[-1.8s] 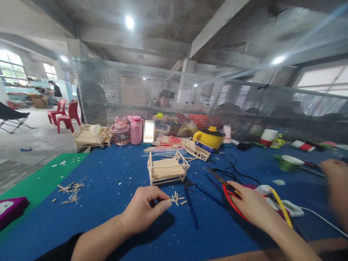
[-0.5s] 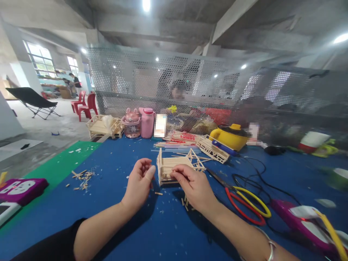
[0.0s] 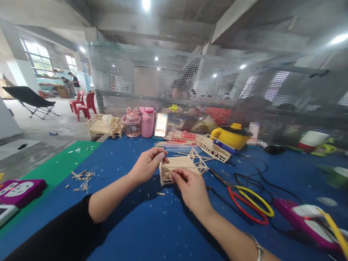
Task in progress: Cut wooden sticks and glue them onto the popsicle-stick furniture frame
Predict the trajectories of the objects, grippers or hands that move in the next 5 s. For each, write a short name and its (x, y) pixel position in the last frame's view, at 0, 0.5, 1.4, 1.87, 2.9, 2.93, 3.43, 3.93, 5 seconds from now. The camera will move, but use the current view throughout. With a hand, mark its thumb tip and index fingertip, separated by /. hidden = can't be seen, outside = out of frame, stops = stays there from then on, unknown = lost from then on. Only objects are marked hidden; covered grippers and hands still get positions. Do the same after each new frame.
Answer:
popsicle-stick furniture frame: (181, 166) (181, 167) (183, 166) (184, 166) (178, 154) (179, 155) (176, 160) (178, 163) (172, 152)
left hand: (164, 154)/(167, 155) (174, 161)/(181, 155) (172, 164)/(180, 155) (172, 169)/(180, 158) (164, 153)/(156, 147) (164, 154)/(156, 149) (171, 176)/(161, 171) (169, 179)/(164, 175) (174, 131)/(176, 124)
right hand: (171, 174)/(169, 175) (173, 170)/(169, 171) (173, 171)/(169, 173) (174, 171)/(171, 174) (188, 168)/(187, 165) (186, 168)/(187, 164) (186, 166)/(183, 156) (188, 166)/(187, 169) (206, 158)/(199, 156)

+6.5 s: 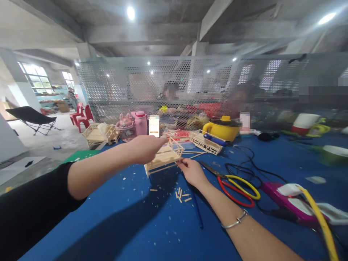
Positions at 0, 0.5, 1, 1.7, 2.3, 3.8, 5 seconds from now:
popsicle-stick furniture frame: (164, 159) (165, 163) (172, 146) (161, 151) (165, 153) (165, 158) (164, 158)
left hand: (153, 152)/(168, 141) (155, 161)/(168, 147) (159, 152)/(154, 139) (157, 167)/(154, 159) (159, 173)/(159, 163) (158, 169)/(157, 164) (157, 169)/(157, 163)
right hand: (179, 162)/(175, 162) (184, 162)/(182, 159) (186, 153)/(186, 156) (157, 170)/(157, 171) (160, 169)/(158, 170) (175, 165)/(173, 157) (227, 141)/(225, 141)

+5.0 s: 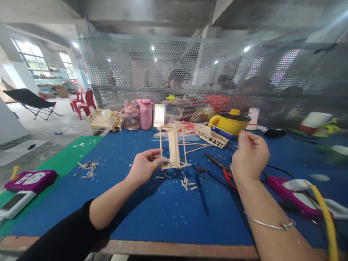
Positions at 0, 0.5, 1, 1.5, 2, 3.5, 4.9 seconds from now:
popsicle-stick furniture frame: (173, 147) (177, 146) (177, 147) (180, 153) (179, 156) (178, 153) (176, 151)
short wooden stick piece: hidden hidden hidden hidden hidden (173, 156) (161, 153)
left hand: (167, 157)/(165, 152) (165, 155)/(166, 149) (164, 143)/(171, 141) (169, 149)/(183, 145) (171, 154)/(182, 149) (171, 152)/(181, 145) (161, 145)/(164, 143)
right hand: (243, 133)/(240, 133) (193, 152)/(194, 141) (187, 164)/(185, 164) (197, 162)/(199, 161) (197, 164)/(195, 159) (176, 158)/(171, 156) (161, 155)/(158, 154)

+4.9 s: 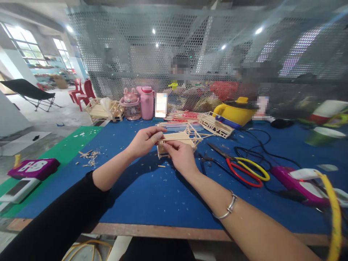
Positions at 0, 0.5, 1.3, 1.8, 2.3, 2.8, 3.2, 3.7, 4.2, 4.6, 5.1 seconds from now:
popsicle-stick furniture frame: (178, 140) (180, 140) (178, 140) (178, 138) (177, 138) (178, 139) (179, 139) (179, 139) (182, 143) (172, 141) (164, 141)
short wooden stick piece: (163, 142) (163, 142) (166, 143) (164, 143) (163, 143) (164, 145) (163, 144) (175, 140) hidden hidden hidden
long thin wooden stick: hidden hidden hidden hidden hidden hidden hidden hidden hidden (216, 135) (193, 140)
left hand: (163, 134)/(167, 132) (162, 137)/(167, 129) (158, 137)/(162, 133) (158, 142)/(158, 135) (161, 145)/(158, 134) (162, 145)/(158, 138) (163, 145)/(159, 136) (162, 143)/(164, 140) (165, 122)/(166, 123) (154, 128)/(153, 125) (151, 127)/(150, 123)
right hand: (163, 144)/(160, 143) (163, 144)/(160, 142) (167, 143)/(166, 145) (167, 146)/(165, 147) (165, 144)/(161, 142) (165, 143)/(162, 144) (165, 144)/(161, 145) (178, 141)/(175, 143) (205, 130)/(202, 133) (197, 131)/(195, 135) (194, 128)/(194, 127)

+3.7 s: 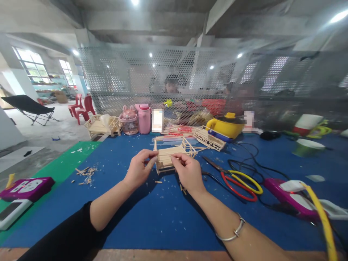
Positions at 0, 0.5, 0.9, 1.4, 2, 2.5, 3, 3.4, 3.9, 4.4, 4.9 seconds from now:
popsicle-stick furniture frame: (173, 156) (176, 159) (167, 157) (160, 157) (171, 157) (170, 158) (173, 157) (172, 155) stops
long thin wooden stick: hidden hidden (207, 150) (188, 154) (194, 133) (168, 162) (184, 148) (179, 149) (163, 161) (160, 160) (161, 164)
left hand: (157, 159)/(160, 156) (160, 139)/(161, 139) (150, 144)/(149, 140) (147, 143)/(147, 139) (154, 140)/(155, 141) (143, 140)/(150, 140) (165, 172)/(156, 140) (162, 169)/(154, 141) (159, 168)/(159, 152) (160, 167)/(159, 157) (160, 166)/(159, 158)
right hand: (173, 157)/(170, 158) (197, 146)/(195, 149) (189, 147)/(188, 150) (188, 143)/(188, 141) (206, 122)/(200, 126) (177, 161)/(176, 167) (200, 143)/(196, 144) (197, 146)/(193, 148) (166, 162)/(163, 163) (166, 162)/(162, 162) (168, 164)/(165, 166)

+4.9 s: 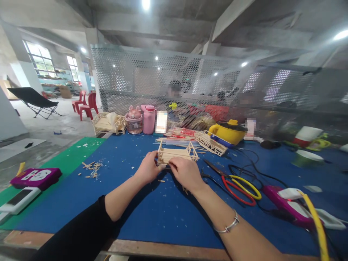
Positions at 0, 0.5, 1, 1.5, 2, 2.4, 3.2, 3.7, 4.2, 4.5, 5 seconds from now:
popsicle-stick furniture frame: (177, 154) (179, 157) (178, 156) (167, 150) (169, 156) (170, 155) (170, 155) (170, 155) (170, 139) (176, 144) (172, 152)
long thin wooden stick: (165, 163) (187, 156) (209, 150) (182, 153) (190, 144) (186, 167) (189, 151) hidden hidden hidden (192, 141)
left hand: (164, 166)/(163, 157) (169, 152)/(165, 132) (196, 149)/(194, 151) (149, 148)/(150, 146) (156, 159)/(156, 155) (185, 168)/(187, 170) (182, 169)/(182, 170) (180, 170)/(180, 170) (172, 156)/(172, 155) (170, 154)/(171, 152) (163, 149)/(163, 149)
right hand: (172, 164)/(169, 165) (210, 155)/(208, 155) (227, 146)/(225, 146) (185, 156)/(185, 157) (198, 150)/(198, 150) (186, 171)/(186, 170) (201, 153)/(200, 155) (190, 160)/(185, 145) (174, 148)/(175, 149) (179, 149)/(171, 151) (202, 142)/(198, 148)

